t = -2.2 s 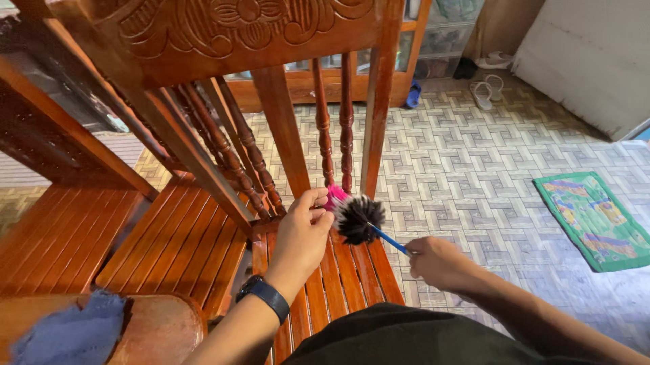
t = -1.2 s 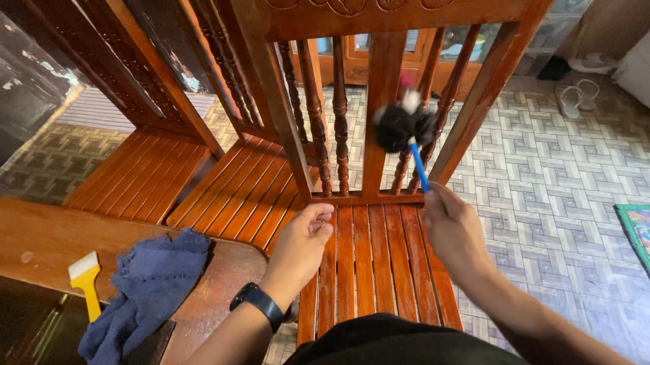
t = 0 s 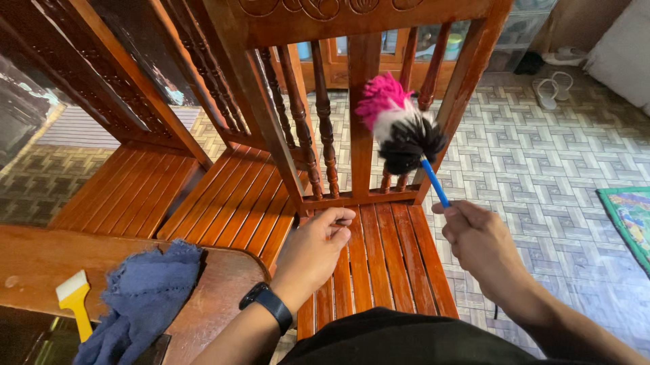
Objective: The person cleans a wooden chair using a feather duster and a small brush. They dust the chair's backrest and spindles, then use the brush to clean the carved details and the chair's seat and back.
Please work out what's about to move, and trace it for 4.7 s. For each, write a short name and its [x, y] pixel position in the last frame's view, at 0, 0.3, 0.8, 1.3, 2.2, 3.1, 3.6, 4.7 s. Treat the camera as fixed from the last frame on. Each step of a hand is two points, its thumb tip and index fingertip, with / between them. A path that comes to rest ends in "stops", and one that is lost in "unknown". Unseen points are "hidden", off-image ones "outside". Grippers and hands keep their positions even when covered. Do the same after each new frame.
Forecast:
pink, white and black feather duster with blue handle: [409, 139] [389, 149] [391, 138] [397, 151] [428, 133] [462, 39] [432, 54] [433, 69]
left hand: [348, 228]/[350, 214] [350, 229]/[354, 214] [343, 232]/[346, 217] [348, 204]/[350, 192] [423, 99]/[418, 59] [357, 82]/[373, 6] [357, 62]/outside [354, 70]/[347, 5]
right hand: [446, 210]/[431, 209] [423, 205]/[411, 207] [423, 212]/[412, 213] [437, 225]/[423, 227] [424, 48]/[444, 27] outside outside outside

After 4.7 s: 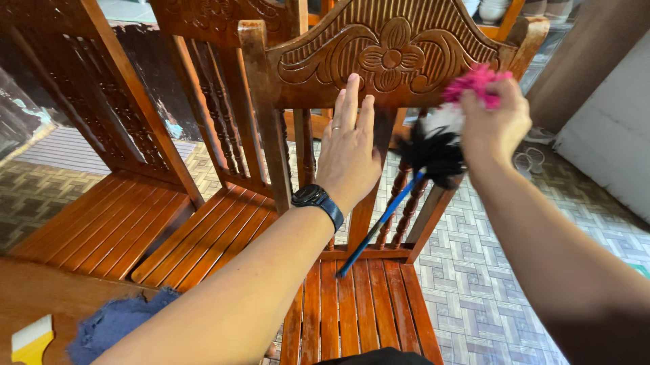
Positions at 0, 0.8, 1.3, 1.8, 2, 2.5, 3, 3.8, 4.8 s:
pink, white and black feather duster with blue handle: [434, 150] [444, 144] [454, 131] [450, 128] [436, 138] [441, 127] [424, 155] [427, 134] [415, 153]
left hand: [369, 146]/[368, 96] [366, 148]/[364, 97] [364, 149]/[365, 96] [356, 153]/[365, 97] [355, 157]/[361, 103] [358, 153]/[368, 101] [359, 149]/[364, 100] [359, 153]/[366, 101] [358, 155]/[363, 97]
right hand: [468, 92]/[487, 89] [484, 97]/[490, 91] [503, 94]/[513, 96] [497, 78]/[508, 77] [479, 79]/[499, 76] [486, 69]/[500, 70] [457, 98]/[475, 95] [458, 64]/[471, 61] [426, 74]/[454, 51]

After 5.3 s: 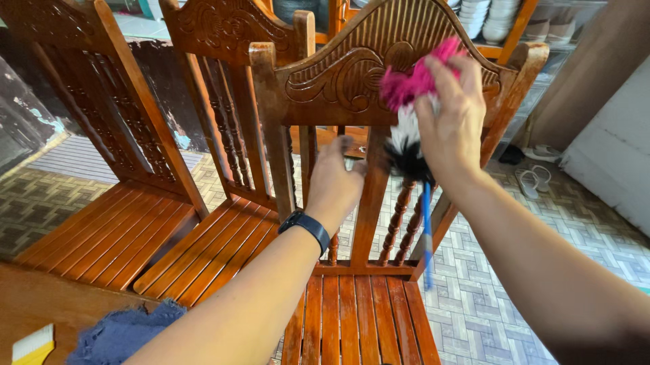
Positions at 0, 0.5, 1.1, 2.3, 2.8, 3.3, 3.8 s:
pink, white and black feather duster with blue handle: [410, 158] [407, 173] [390, 157] [386, 159] [372, 155] [361, 155] [312, 198]
left hand: [362, 161]/[348, 137] [403, 172]/[391, 154] [413, 173]/[389, 137] [331, 111]/[328, 119] [265, 87]/[249, 83] [266, 97]/[249, 94] [333, 220]/[326, 211]
right hand: [426, 97]/[430, 60] [416, 112]/[423, 82] [403, 119]/[412, 74] [403, 112]/[403, 61] [392, 101]/[385, 45] [380, 92]/[380, 35] [338, 135]/[348, 95]

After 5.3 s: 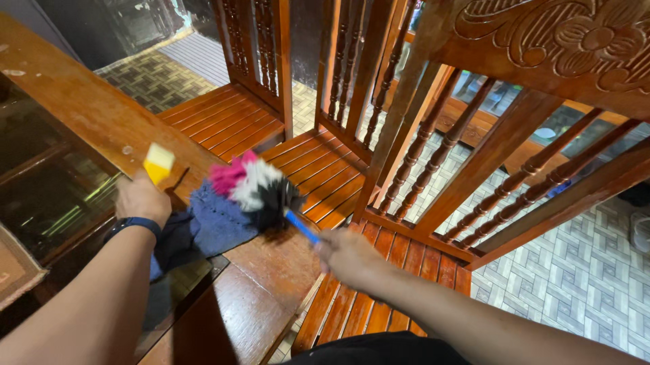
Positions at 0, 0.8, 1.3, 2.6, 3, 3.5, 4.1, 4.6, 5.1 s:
pink, white and black feather duster with blue handle: [269, 200] [242, 198] [207, 267] stops
small yellow brush: [156, 167] [187, 190] [357, 210] outside outside outside outside outside outside
left hand: [161, 183]/[147, 175] [188, 209]/[200, 222] [342, 198]/[356, 196] [368, 249]/[363, 257] [366, 248]/[363, 251] [367, 248]/[363, 251] [336, 237]/[330, 243] stops
right hand: [316, 245]/[316, 252] [290, 235]/[287, 230] [357, 234]/[344, 206] outside outside outside outside outside outside

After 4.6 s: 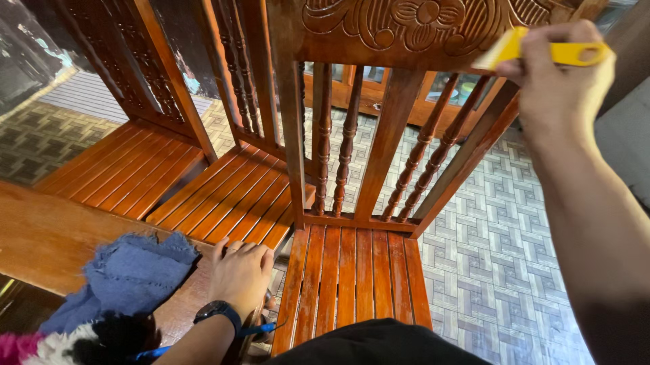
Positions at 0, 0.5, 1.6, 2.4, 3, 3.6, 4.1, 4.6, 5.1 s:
small yellow brush: [538, 52] [569, 46] [507, 71] [539, 29] outside [518, 1] [480, 2] [448, 24] [441, 18]
right hand: [545, 36]/[550, 38] [565, 21]/[568, 28] [498, 66]/[508, 75] [523, 24]/[532, 29] [520, 8]/[529, 12] [503, 19]/[512, 21] [482, 6]/[479, 8] [452, 20]/[456, 23] [430, 22]/[440, 26]

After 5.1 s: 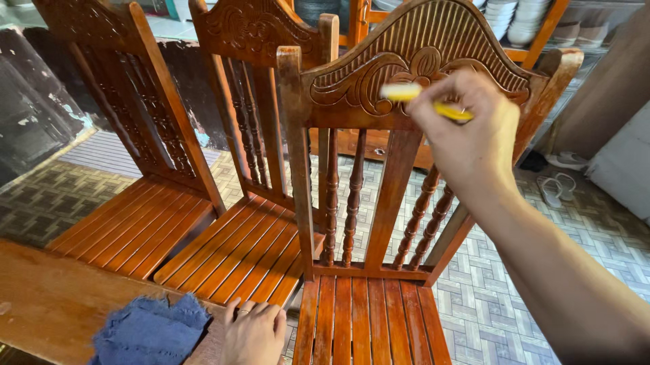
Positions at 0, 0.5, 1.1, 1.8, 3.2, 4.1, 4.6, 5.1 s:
small yellow brush: [425, 101] [435, 102] [446, 111] [428, 98] [388, 143] [405, 154] [369, 130] [372, 91]
left hand: [279, 311]/[278, 316] [281, 312]/[278, 317] [322, 246]/[324, 252] [375, 143]/[365, 124] [373, 142]/[364, 137] [382, 137]/[369, 134] [370, 135]/[368, 128] [366, 149]/[361, 138]
right hand: [416, 105]/[425, 107] [432, 92]/[429, 99] [436, 114]/[428, 112] [414, 107]/[411, 100] [374, 145]/[378, 137] [393, 157]/[398, 150] [361, 130]/[364, 122] [354, 106]/[365, 101]

